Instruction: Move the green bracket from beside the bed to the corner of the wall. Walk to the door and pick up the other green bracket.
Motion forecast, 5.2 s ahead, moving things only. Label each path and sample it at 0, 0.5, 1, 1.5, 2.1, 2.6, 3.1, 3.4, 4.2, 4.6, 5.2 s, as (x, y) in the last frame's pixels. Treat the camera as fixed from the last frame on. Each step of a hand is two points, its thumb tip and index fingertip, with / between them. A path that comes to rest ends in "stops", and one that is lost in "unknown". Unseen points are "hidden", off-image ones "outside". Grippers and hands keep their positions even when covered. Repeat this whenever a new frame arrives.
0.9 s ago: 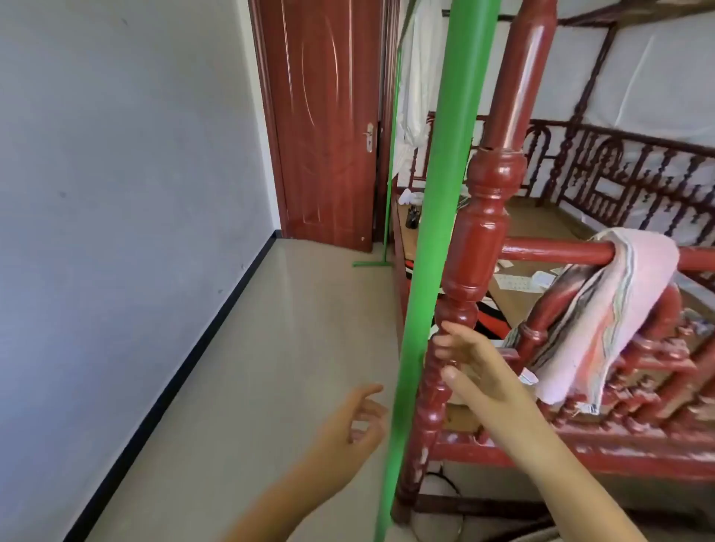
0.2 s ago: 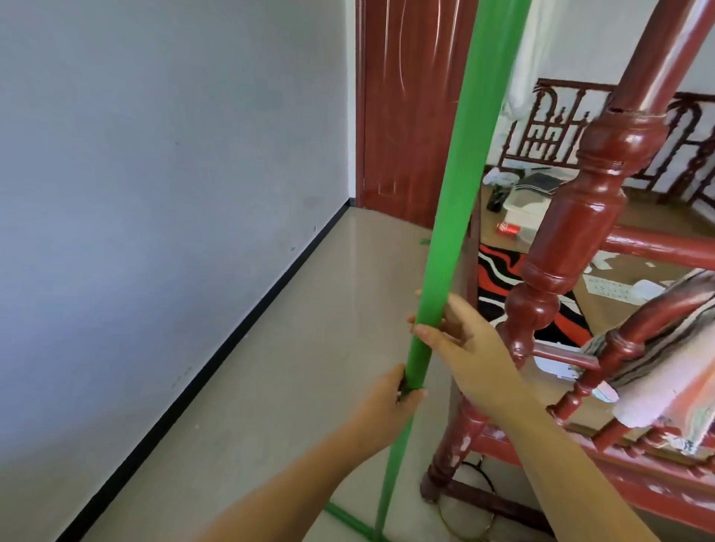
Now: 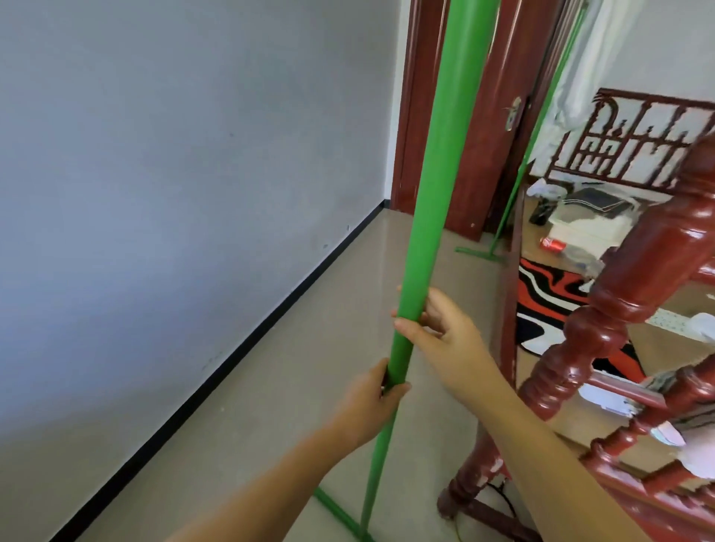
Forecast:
green T-footed pole bracket: (416, 288) (181, 238) outside outside outside outside stops
left hand: (409, 380)/(402, 378) (214, 322)/(212, 326) (38, 324)/(36, 325) outside outside outside (93, 440)/(99, 414) (229, 346)/(233, 329) (374, 217)/(377, 213) (405, 192)/(410, 185) (457, 163)/(459, 158)
right hand: (392, 319)/(393, 301) (156, 261)/(156, 249) outside outside outside outside (262, 405)/(266, 383) (365, 345)/(369, 328) (454, 228)/(467, 242) (487, 217)/(493, 216) (523, 172)/(527, 172)

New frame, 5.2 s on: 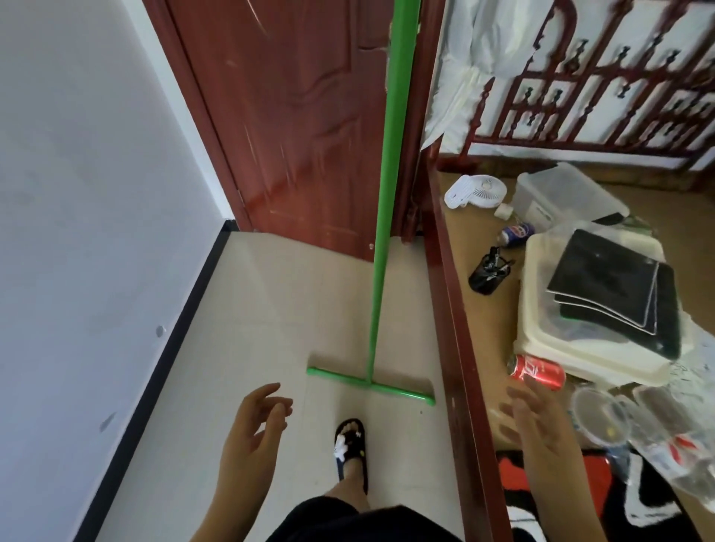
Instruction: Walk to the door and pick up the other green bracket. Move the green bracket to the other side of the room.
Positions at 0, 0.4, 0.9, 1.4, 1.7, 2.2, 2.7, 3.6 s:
green T-footed pole bracket: (392, 151) (392, 151) (388, 134) (311, 128) (234, 125) (102, 121) (27, 124) outside
left hand: (281, 403)/(285, 386) (348, 238)/(350, 221) (396, 204)/(393, 204) (334, 188)/(332, 188) (266, 181)/(263, 184) (153, 171)/(154, 174) (85, 160)/(74, 168) (28, 199)/(27, 211)
right hand: (513, 401)/(517, 373) (457, 199)/(457, 177) (388, 154)/(380, 132) (317, 137)/(307, 122) (237, 129)/(226, 119) (107, 117)/(94, 105) (39, 106)/(27, 109) outside

